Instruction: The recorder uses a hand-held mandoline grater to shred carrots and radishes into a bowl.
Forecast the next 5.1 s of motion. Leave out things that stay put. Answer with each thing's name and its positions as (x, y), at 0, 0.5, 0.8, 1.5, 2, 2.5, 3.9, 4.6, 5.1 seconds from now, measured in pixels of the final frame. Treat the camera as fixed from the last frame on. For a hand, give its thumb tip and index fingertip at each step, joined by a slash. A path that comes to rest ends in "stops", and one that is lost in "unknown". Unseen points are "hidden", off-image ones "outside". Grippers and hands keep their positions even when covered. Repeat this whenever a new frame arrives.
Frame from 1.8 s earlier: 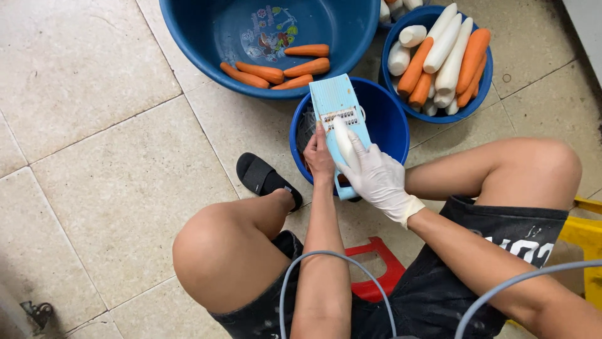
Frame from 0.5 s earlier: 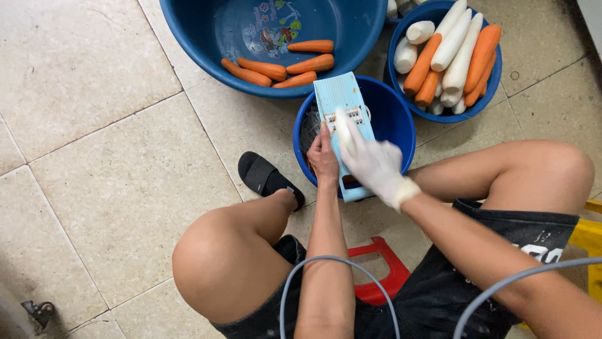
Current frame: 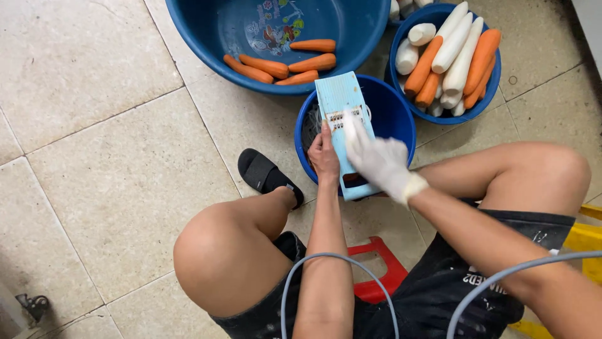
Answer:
light blue mandoline grater: (346, 132) (349, 138) (350, 139) (348, 137) (349, 136) (350, 138) (351, 140) (353, 133) (356, 139)
short peeled white radish piece: (352, 134) (354, 135) (352, 138) (363, 148) (339, 79) (339, 82) (344, 91) (360, 147) (399, 127)
left hand: (324, 126)/(337, 134) (324, 127)/(337, 137) (324, 128)/(336, 131) (324, 127)/(338, 134) (325, 127)/(338, 135) (325, 126)/(338, 134) (326, 128)/(339, 133) (328, 126)/(341, 131) (329, 128)/(340, 121)
right hand: (352, 144)/(352, 114) (354, 148)/(363, 129) (362, 148)/(358, 133) (360, 151)/(363, 125) (336, 88)/(339, 65) (338, 89)/(342, 68) (345, 96)/(340, 80) (359, 147)/(355, 129) (392, 128)/(389, 123)

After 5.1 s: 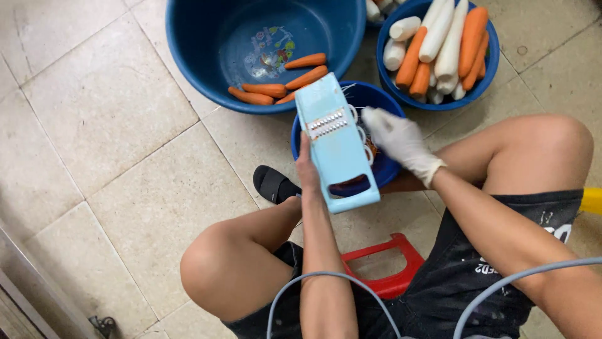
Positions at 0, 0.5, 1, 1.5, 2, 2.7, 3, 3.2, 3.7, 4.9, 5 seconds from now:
short peeled white radish piece: (374, 122) (375, 118) (376, 112) (345, 152) (335, 137) (322, 94) (332, 116) (327, 106) (327, 111) (341, 153) (325, 107)
left hand: (306, 135)/(319, 127) (297, 134)/(314, 122) (312, 133)/(327, 134) stops
right hand: (366, 125)/(366, 121) (355, 138)/(355, 140) (372, 122)/(375, 110) (343, 152)/(341, 131) (340, 145)/(331, 126) (324, 99)/(319, 87) (333, 123)/(327, 108) (326, 106)/(320, 95) (327, 111)/(323, 103) (336, 143)/(339, 143) (323, 103)/(330, 109)

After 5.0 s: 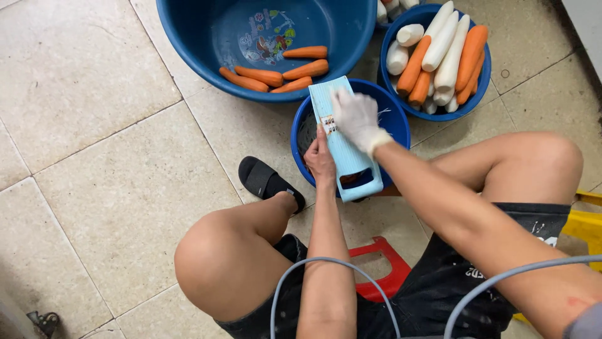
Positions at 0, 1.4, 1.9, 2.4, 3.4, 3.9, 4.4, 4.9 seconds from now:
short peeled white radish piece: (336, 103) (355, 147) (343, 132) (326, 95) (356, 142) (385, 127) hidden hidden
long peeled white radish: (452, 55) (452, 55) (452, 55) (452, 55) (452, 55) (452, 55) (459, 47) (471, 44)
left hand: (320, 127)/(332, 136) (319, 130)/(330, 132) (319, 129)/(331, 135) (319, 130)/(332, 136) (320, 128)/(331, 131) (319, 128)/(333, 130) (323, 127)/(334, 126) (322, 126)/(332, 123)
right hand: (335, 98)/(341, 106) (355, 151)/(357, 149) (341, 128)/(342, 127) (326, 96)/(328, 97) (354, 139)/(352, 135) (384, 114)/(384, 110) (447, 67)/(466, 55) (480, 45)/(496, 39)

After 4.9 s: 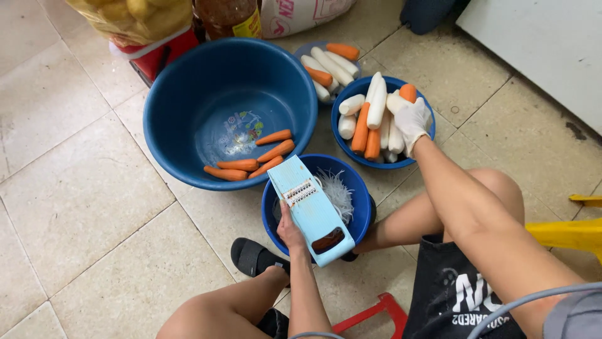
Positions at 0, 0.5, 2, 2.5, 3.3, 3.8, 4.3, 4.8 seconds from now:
light blue mandoline grater: (309, 209) (307, 218) (282, 228) (285, 228) (268, 228) (268, 232) (271, 229) (279, 225)
long peeled white radish: (397, 105) outside (324, 237) (339, 214) (307, 226) (337, 253) (338, 225) (337, 209)
left hand: (282, 204)/(294, 198) (282, 208)/(291, 199) (252, 227)/(270, 202) (255, 233)/(274, 208) (242, 235)/(251, 209) (242, 238)/(253, 210) (245, 239)/(255, 213) (250, 235)/(262, 210)
right hand: (397, 108)/(410, 100) outside (319, 235)/(308, 221) (336, 212)/(346, 224) (303, 230)/(301, 223) (332, 260)/(334, 246) (338, 232)/(349, 223) (343, 222)/(339, 207)

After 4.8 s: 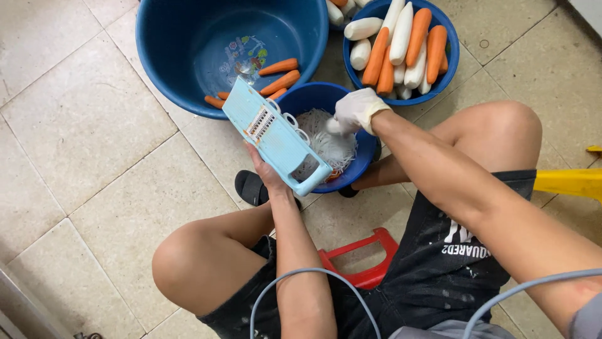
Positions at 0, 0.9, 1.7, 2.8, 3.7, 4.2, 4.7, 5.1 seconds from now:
light blue mandoline grater: (276, 137) (308, 136) (308, 135) (307, 136) (306, 137) (308, 138) (306, 137) (313, 135)
long peeled white radish: (337, 124) (322, 154) (290, 111) (272, 98) (265, 84) (272, 89) (272, 89) (279, 94)
left hand: (246, 143)/(259, 120) (281, 131)/(297, 130) (283, 133)/(299, 135) (281, 131)/(298, 136) (280, 131)/(297, 139) (282, 132)/(299, 140) (280, 131)/(297, 138) (285, 133)/(301, 139)
right hand: (342, 139)/(339, 126) (338, 177)/(340, 143) (304, 134)/(305, 103) (295, 124)/(278, 96) (276, 99)/(273, 74) (289, 112)/(283, 85) (286, 107)/(284, 84) (296, 118)/(292, 89)

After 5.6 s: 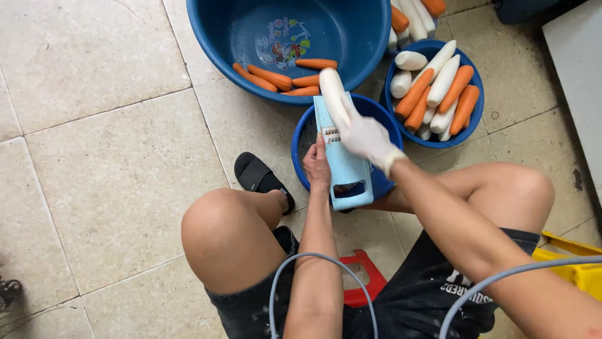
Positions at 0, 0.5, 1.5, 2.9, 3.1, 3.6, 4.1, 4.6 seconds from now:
light blue mandoline grater: (342, 150) (343, 151) (342, 148) (341, 145) (343, 150) (343, 150) (347, 151) (352, 157)
long peeled white radish: (336, 102) (333, 104) (336, 106) (354, 175) (337, 89) (334, 85) (398, 123) (372, 141)
left hand: (317, 136)/(328, 148) (319, 138)/(330, 146) (320, 137)/(330, 144) (319, 137)/(332, 145) (320, 137)/(331, 144) (320, 137)/(331, 144) (325, 136)/(337, 139) (327, 140)/(335, 141)
right hand: (344, 130)/(342, 102) (341, 131)/(343, 107) (343, 133)/(345, 107) (359, 187)/(349, 156) (337, 104)/(338, 80) (337, 105)/(337, 74) (384, 139)/(384, 118) (395, 144)/(391, 134)

